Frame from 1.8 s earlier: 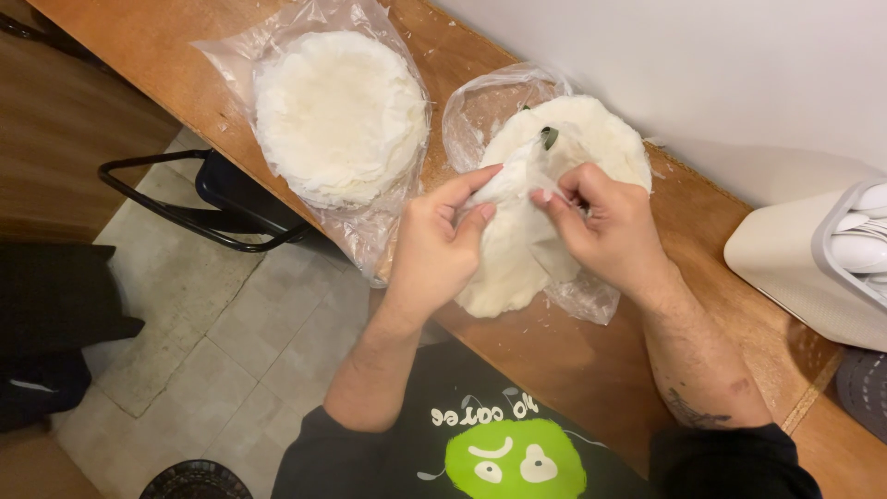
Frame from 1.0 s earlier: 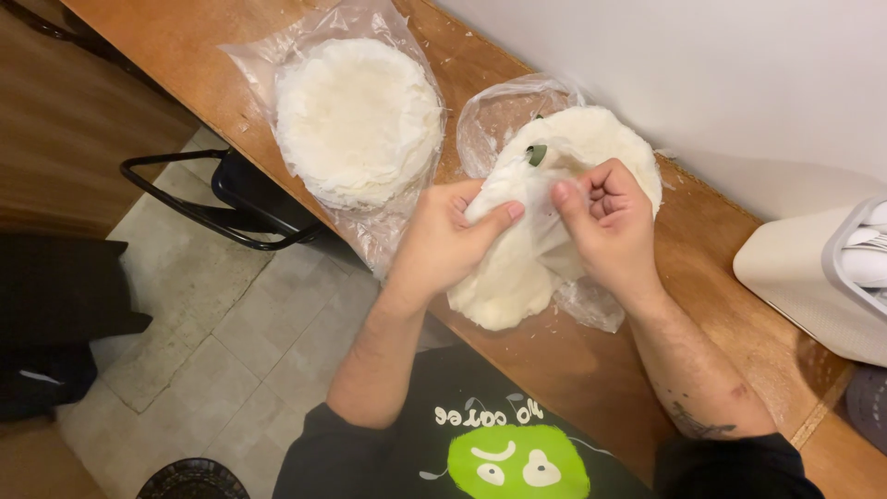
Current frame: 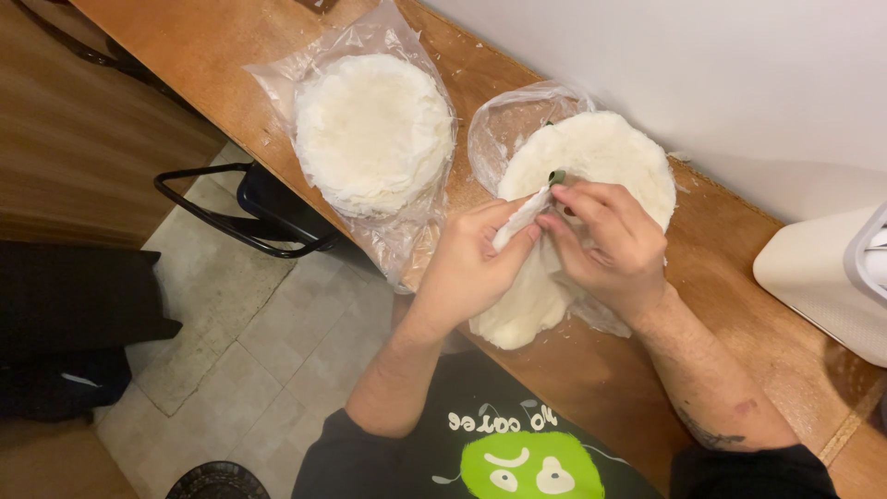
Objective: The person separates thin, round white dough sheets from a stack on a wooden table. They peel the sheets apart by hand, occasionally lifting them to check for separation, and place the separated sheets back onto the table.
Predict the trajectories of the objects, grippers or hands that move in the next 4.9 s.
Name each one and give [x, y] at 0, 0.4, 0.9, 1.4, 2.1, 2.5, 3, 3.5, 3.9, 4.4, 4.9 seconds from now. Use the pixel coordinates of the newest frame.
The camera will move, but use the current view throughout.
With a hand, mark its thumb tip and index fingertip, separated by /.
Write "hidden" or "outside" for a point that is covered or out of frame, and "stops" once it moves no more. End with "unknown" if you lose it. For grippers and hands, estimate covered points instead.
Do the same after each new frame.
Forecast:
single thin white dough sheet: hidden hidden hidden hidden [579, 254] [586, 222] [591, 217] [580, 251] [578, 251] [577, 251] [583, 231]
left hand: [538, 230]/[552, 200] [539, 234]/[552, 210] [537, 233]/[546, 216] [544, 231]/[544, 229] [545, 235]/[543, 240] [517, 219]/[510, 222] [529, 227]/[523, 227] [530, 243]/[525, 237] [545, 247]/[539, 247] [534, 244]/[531, 240] [530, 244]/[526, 244]
right hand: [544, 206]/[554, 190] [553, 206]/[557, 203] [574, 196]/[574, 193] [573, 187]/[578, 191] [587, 190]/[585, 221] [621, 169]/[615, 207] [547, 212]/[593, 165] [560, 193]/[563, 186] [589, 193]/[591, 194] [568, 197]/[581, 180] [603, 177]/[607, 182]

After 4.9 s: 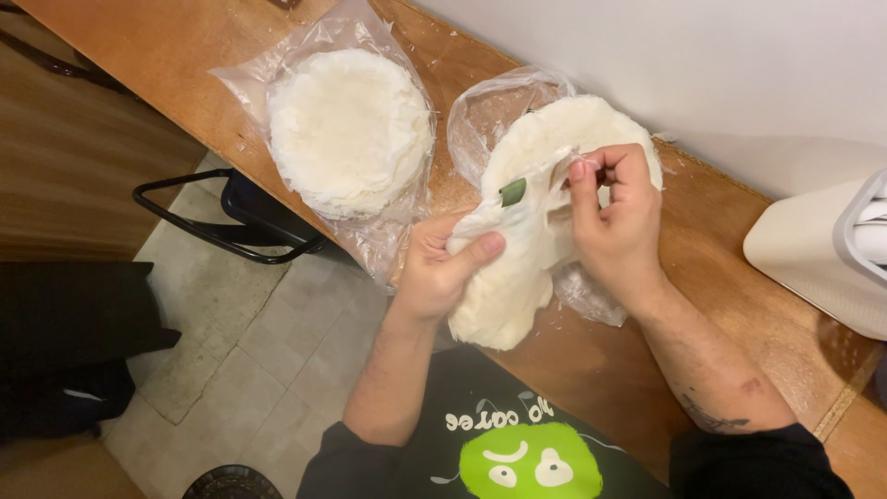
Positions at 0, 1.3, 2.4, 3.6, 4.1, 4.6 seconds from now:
bunch of white dough sheets with a green leaf scrap: [509, 263] [531, 226] [540, 205] [532, 189] [522, 186] [544, 179]
single thin white dough sheet: [565, 222] [656, 174] [657, 186] [327, 139] [324, 134] [314, 134]
left hand: [510, 239]/[506, 239] [522, 202]/[513, 165] [498, 197]/[492, 169] [481, 234]/[477, 202] [474, 229]/[473, 204] [486, 213]/[476, 179]
right hand: [583, 165]/[588, 170] [661, 158]/[657, 153] [673, 120]/[689, 61] [349, 104]/[336, 94] [355, 101]/[347, 87] [283, 166]/[273, 132]

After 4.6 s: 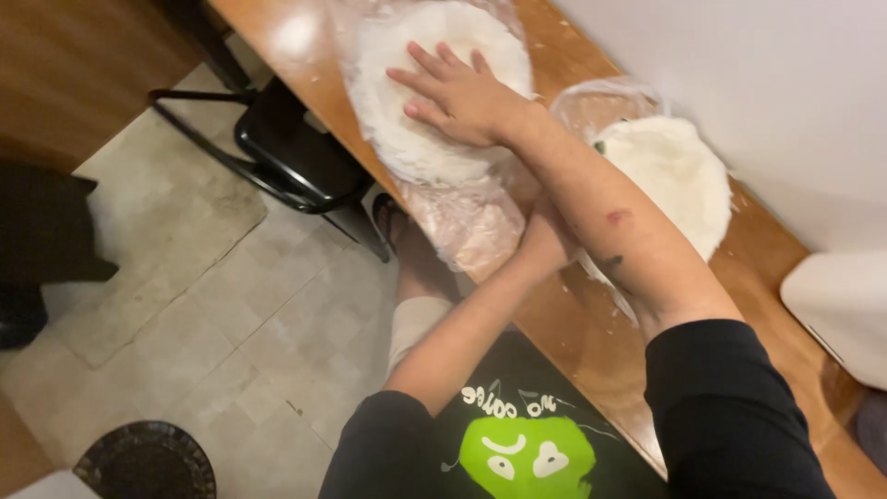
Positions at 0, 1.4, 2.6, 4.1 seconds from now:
left hand: [591, 208]/[583, 172] [595, 202]/[603, 180] [599, 202]/[592, 206] [588, 208]/[591, 175]
right hand: [408, 111]/[393, 72] [614, 220]/[639, 185] [642, 195]/[640, 204] [652, 179]/[649, 191]

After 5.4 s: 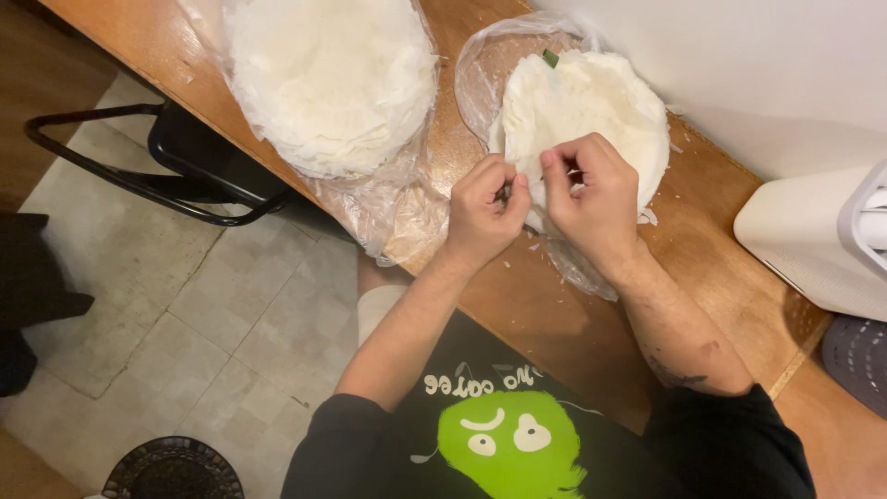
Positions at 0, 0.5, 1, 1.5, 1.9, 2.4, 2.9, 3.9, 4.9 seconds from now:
bunch of white dough sheets with a green leaf scrap: [582, 129] [571, 129] [555, 143] [546, 157] [560, 144] [566, 141] [580, 140] [584, 142] [585, 135]
left hand: [522, 173]/[519, 192] [503, 171]/[498, 190] [514, 178]/[511, 156] [507, 184]/[500, 193] [519, 176]/[508, 185] [514, 172]/[499, 191] [521, 171]/[508, 185] [524, 164]/[511, 165] [531, 164]/[510, 152]
right hand: [548, 151]/[555, 159] [563, 140]/[563, 145] [525, 175]/[540, 150] [532, 163]/[524, 155] [530, 161]/[532, 163] [525, 165]/[521, 164] [534, 152]/[539, 155] [535, 160]/[543, 139] [565, 181]/[582, 186]

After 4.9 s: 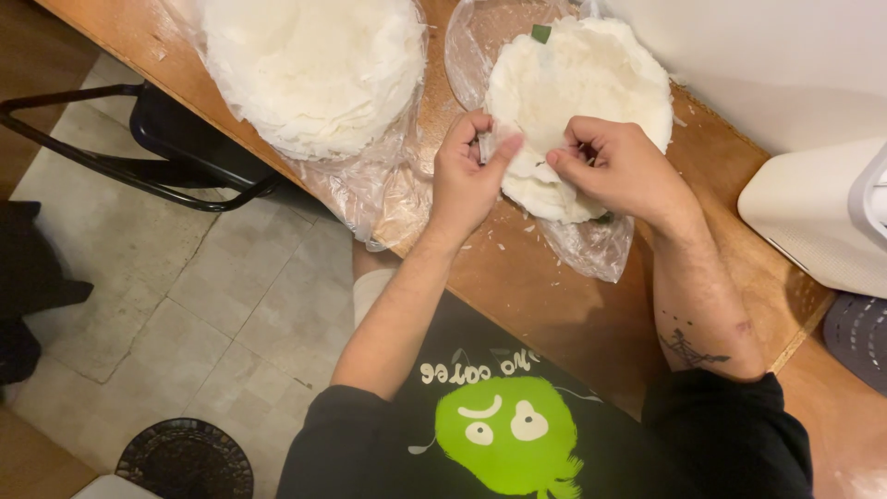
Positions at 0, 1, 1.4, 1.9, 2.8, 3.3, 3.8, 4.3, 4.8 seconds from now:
bunch of white dough sheets with a green leaf scrap: [578, 111] [588, 111] [587, 112] [589, 111] [592, 110] [581, 117] [540, 126] [525, 131] [524, 134]
left hand: [521, 143]/[498, 131] [525, 147]/[503, 116] [508, 146]/[497, 124] [508, 148]/[492, 119] [542, 180]/[595, 121] [574, 168]/[566, 163] [587, 152]/[599, 151] [569, 149]/[587, 137] [573, 144]/[578, 137]
right hand: [558, 161]/[575, 167] [551, 164]/[560, 130] [546, 164]/[528, 162] [546, 167]/[530, 166] [577, 172]/[592, 158] [643, 172]/[669, 188] [624, 109]/[599, 120] [593, 118]/[579, 129] [604, 112]/[608, 120]

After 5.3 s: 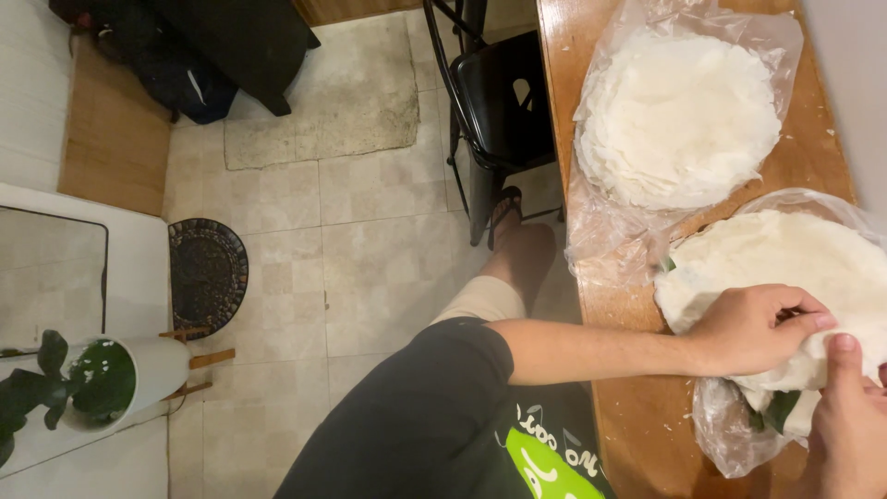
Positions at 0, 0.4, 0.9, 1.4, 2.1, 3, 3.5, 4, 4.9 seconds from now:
bunch of white dough sheets with a green leaf scrap: [776, 294] [773, 293] [772, 293] [769, 296] [797, 292] [806, 305] [800, 307] stops
left hand: [823, 320]/[831, 323] [825, 328]/[828, 334] [836, 328]/[834, 325] [818, 330]/[821, 336] [862, 326]/[853, 302] [876, 329]/[886, 320] [877, 330]/[885, 324] [880, 307]/[864, 312] [882, 318]/[859, 321]
right hand: [849, 336]/[872, 367] [846, 336]/[860, 348] [846, 342]/[859, 356] [847, 336]/[848, 354] [858, 333]/[868, 336] [879, 335]/[873, 331] [878, 338]/[868, 335] [875, 333]/[871, 335] outside/[878, 345]

